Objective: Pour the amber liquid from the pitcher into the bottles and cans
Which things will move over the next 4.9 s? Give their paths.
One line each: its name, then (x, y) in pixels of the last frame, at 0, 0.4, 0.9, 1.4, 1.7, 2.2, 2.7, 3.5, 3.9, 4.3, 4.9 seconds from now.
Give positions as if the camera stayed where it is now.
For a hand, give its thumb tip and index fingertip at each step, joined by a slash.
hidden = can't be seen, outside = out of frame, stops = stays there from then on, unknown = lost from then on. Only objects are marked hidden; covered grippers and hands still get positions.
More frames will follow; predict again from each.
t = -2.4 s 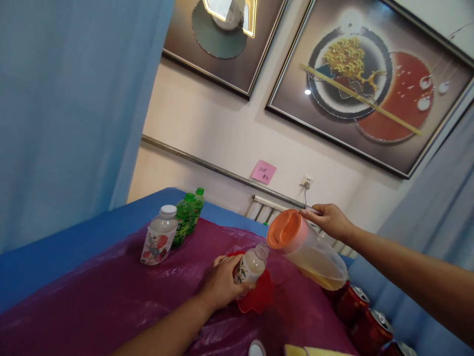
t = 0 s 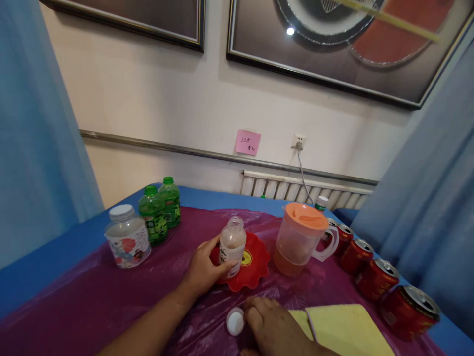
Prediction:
white bottle cap: (236, 321) (233, 329) (245, 219) (244, 230) stops
left hand: (233, 261)/(226, 237) (232, 262)/(226, 237) (232, 266)/(228, 239) (237, 270)/(233, 243) (237, 273)/(234, 245) (236, 272)/(233, 245) stops
right hand: outside/(241, 321) (233, 341)/(224, 313) (242, 222)/(247, 219) (239, 238)/(241, 224) (238, 241)/(241, 227) (242, 241)/(243, 223) (242, 241)/(242, 225) (248, 238)/(246, 219) (248, 237)/(250, 215) (250, 236)/(247, 217) (240, 240)/(245, 224)

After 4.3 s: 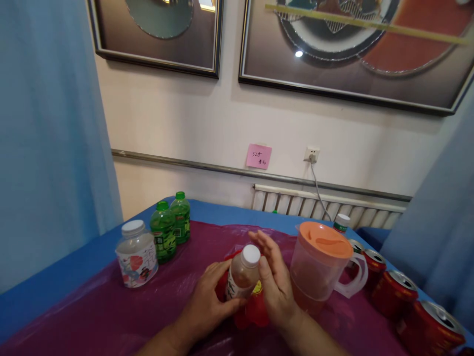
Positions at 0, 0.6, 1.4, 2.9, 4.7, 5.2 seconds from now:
small clear bottle with white and dark-print label: (242, 275) (242, 276) (243, 271) (352, 247) (352, 263) (352, 263)
white bottle cap: (251, 255) (252, 256) (246, 252) (354, 232) (358, 238) (358, 238)
left hand: (244, 301)/(240, 262) (245, 301)/(242, 262) (243, 297)/(236, 259) (234, 273)/(235, 258) (198, 252)/(197, 244) (144, 263)/(115, 256)
right hand: (259, 260)/(257, 236) (249, 264)/(255, 245) (240, 272)/(254, 238) (344, 231)/(357, 235) unknown

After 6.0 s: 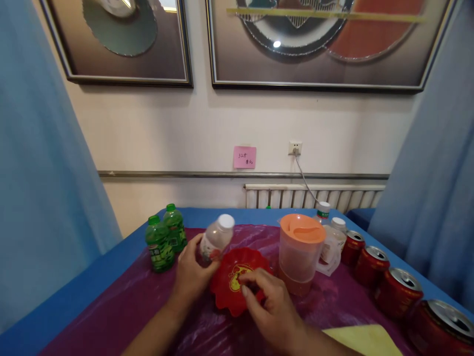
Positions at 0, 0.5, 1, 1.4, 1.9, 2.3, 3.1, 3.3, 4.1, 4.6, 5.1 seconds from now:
clear pitcher with orange lid: (300, 253) (300, 253) (300, 253) (300, 253) (300, 253) (300, 253) (300, 253) (300, 253) (300, 253) (296, 256) (295, 240)
small clear bottle with pink fruit label: (215, 240) (243, 263) (242, 265) (243, 266) (245, 266) (242, 265) (241, 261) (233, 255) (237, 255) (241, 256) (247, 259)
white bottle cap: (226, 222) (264, 264) (263, 268) (262, 271) (265, 270) (261, 270) (270, 273) (261, 295) (265, 344) stops
left hand: (217, 253)/(206, 238) (225, 270)/(231, 249) (226, 269)/(231, 251) (224, 272)/(231, 252) (225, 273)/(232, 252) (225, 272)/(231, 250) (229, 271)/(228, 249) (233, 269)/(227, 252) (236, 269)/(230, 248) (236, 274)/(231, 253) (239, 280)/(235, 256)
right hand: (247, 292)/(239, 286) (261, 272)/(263, 263) (262, 276)/(261, 268) (263, 281)/(261, 266) (264, 279)/(263, 262) (269, 280)/(259, 262) (269, 282)/(268, 262) (259, 305)/(258, 287) (332, 272)/(341, 259) (320, 233)/(329, 253) (301, 197)/(319, 213)

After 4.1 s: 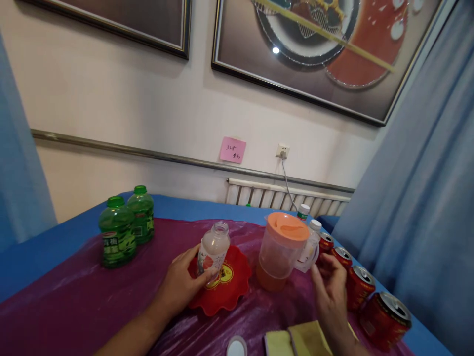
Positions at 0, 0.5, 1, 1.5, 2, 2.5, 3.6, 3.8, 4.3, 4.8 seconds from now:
clear pitcher with orange lid: (281, 251) (278, 254) (280, 239) (275, 232) (271, 231) (270, 233) (274, 231) stops
small clear bottle with pink fruit label: (213, 253) (215, 255) (219, 259) (219, 263) (219, 266) stops
left hand: (213, 267)/(208, 245) (213, 273)/(208, 250) (215, 280)/(211, 254) (217, 283)/(213, 256) (218, 286)/(216, 262) (218, 289)/(217, 265) stops
right hand: (311, 270)/(319, 258) (305, 232)/(310, 252) (293, 195)/(307, 213) (277, 188)/(297, 200) (269, 190)/(291, 198) (264, 192)/(286, 199) stops

